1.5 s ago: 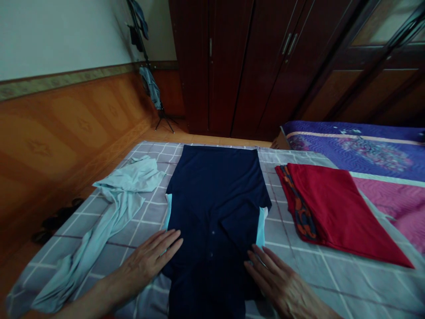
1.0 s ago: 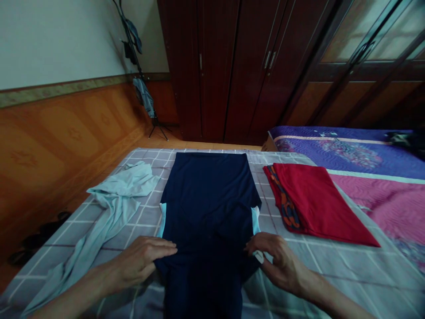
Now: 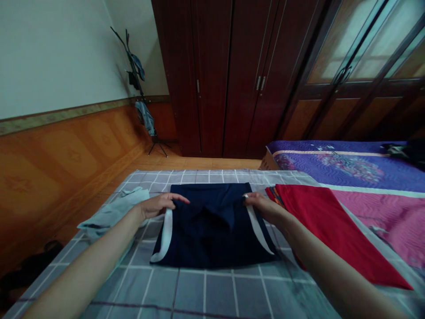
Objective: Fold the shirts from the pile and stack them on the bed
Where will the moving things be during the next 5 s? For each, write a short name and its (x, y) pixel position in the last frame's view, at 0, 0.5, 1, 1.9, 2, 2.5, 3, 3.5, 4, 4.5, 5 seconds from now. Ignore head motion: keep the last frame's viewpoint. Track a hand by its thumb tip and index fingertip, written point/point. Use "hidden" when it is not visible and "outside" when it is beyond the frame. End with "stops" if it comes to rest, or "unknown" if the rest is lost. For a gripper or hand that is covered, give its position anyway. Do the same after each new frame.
navy blue polo shirt: (212, 226) (214, 222) (209, 220) (214, 217) (214, 218) (213, 218) (211, 217) (210, 216) (210, 214) (213, 216) (214, 218)
left hand: (175, 214)/(189, 207) (179, 203)/(181, 191) (178, 196)/(180, 186) (196, 183)/(197, 183) (196, 183)/(197, 182) (192, 183)/(192, 183) (204, 187)/(208, 187) (206, 187)/(207, 184) (206, 182)/(207, 182) (212, 189)/(212, 180) (221, 194)/(224, 192)
right hand: (243, 208)/(246, 210) (241, 201)/(238, 200) (234, 198)/(233, 184) (214, 220)/(212, 203) (215, 220)/(212, 203) (214, 220)/(212, 203) (215, 221)/(213, 203) (215, 221)/(212, 203) (216, 219)/(214, 201) (226, 206)/(234, 191) (231, 202)/(229, 202)

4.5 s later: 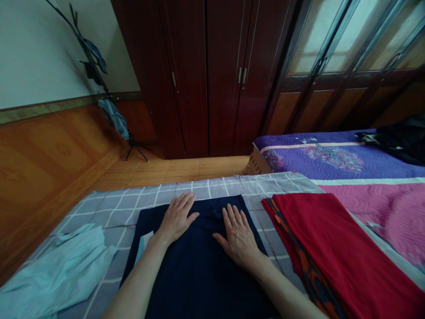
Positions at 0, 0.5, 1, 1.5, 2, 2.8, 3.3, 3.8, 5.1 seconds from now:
navy blue polo shirt: (198, 253) (199, 258) (198, 258) (198, 258) (198, 258) (198, 258) (198, 258) (199, 255) (161, 256)
left hand: (195, 211)/(195, 197) (206, 219)/(210, 214) (209, 226)/(211, 206) (204, 239)/(208, 216) (167, 280)/(169, 248) outside/(191, 285) outside unknown
right hand: (214, 234)/(223, 210) (220, 230)/(217, 229) (213, 233)/(218, 214) (214, 232)/(219, 212) (214, 234)/(218, 213) outside/(211, 285) outside/(251, 301) (262, 273)/(271, 268) outside/(114, 317)

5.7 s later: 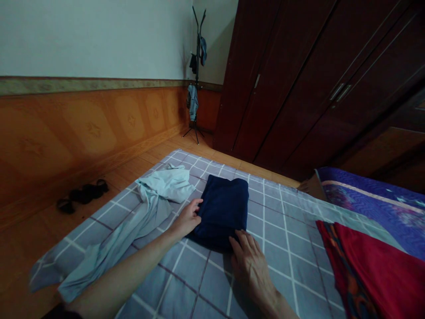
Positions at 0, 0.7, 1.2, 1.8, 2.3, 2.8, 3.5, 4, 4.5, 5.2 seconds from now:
navy blue polo shirt: (221, 212) (221, 214) (228, 255) (225, 249) (226, 243) (225, 244) (230, 253) stops
left hand: (199, 220)/(204, 202) (195, 229)/(198, 211) (207, 244)/(209, 229) (215, 202)/(216, 201) (216, 199)/(215, 196) (212, 199)/(214, 198) (234, 238)/(232, 214) (234, 239)/(229, 213) (236, 239)/(229, 212) (230, 295)/(236, 250)
right hand: (240, 252)/(229, 238) (249, 260)/(239, 259) unknown

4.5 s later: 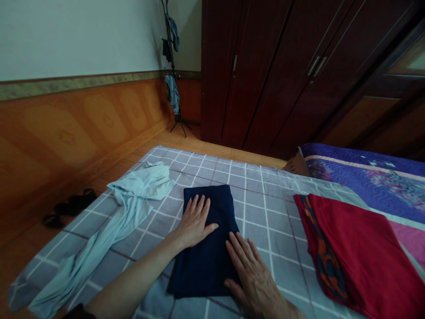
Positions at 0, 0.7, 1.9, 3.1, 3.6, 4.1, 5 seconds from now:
navy blue polo shirt: (207, 241) (207, 241) (210, 240) (226, 248) (239, 267) (239, 270) outside
left hand: (216, 225)/(210, 200) (209, 277)/(213, 236) (178, 290)/(180, 293) outside (212, 223)/(212, 216) (209, 216)/(205, 216) (404, 200)/(403, 192)
right hand: (230, 279)/(224, 246) (230, 289)/(226, 253) (249, 274)/(253, 287) (277, 282)/(272, 274) (270, 289)/(262, 276) outside/(267, 274) outside

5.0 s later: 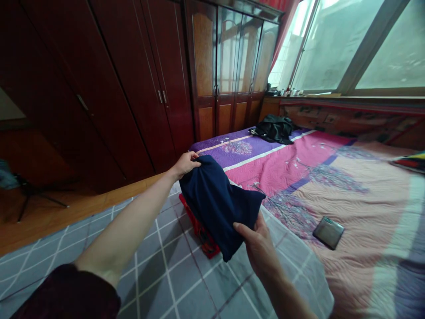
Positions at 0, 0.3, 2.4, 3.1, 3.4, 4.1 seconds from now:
left hand: (201, 165)/(200, 161) (204, 181)/(206, 175) (210, 226)/(214, 213) (209, 226)/(213, 213) (209, 225)/(212, 212) (205, 224)/(207, 213)
right hand: (233, 221)/(243, 198) (235, 232)/(245, 217) (234, 191)/(236, 189) (199, 190)/(203, 178) (198, 190)/(202, 179) (185, 185)/(187, 182)

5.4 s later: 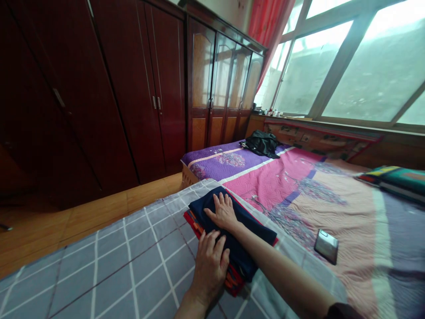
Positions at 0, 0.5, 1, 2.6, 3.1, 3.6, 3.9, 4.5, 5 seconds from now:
right hand: (205, 209)/(215, 195) (217, 218)/(227, 201) (229, 236)/(239, 214) outside/(142, 289) outside (152, 281)/(140, 280) (153, 279)/(143, 291) (153, 277)/(152, 274) outside

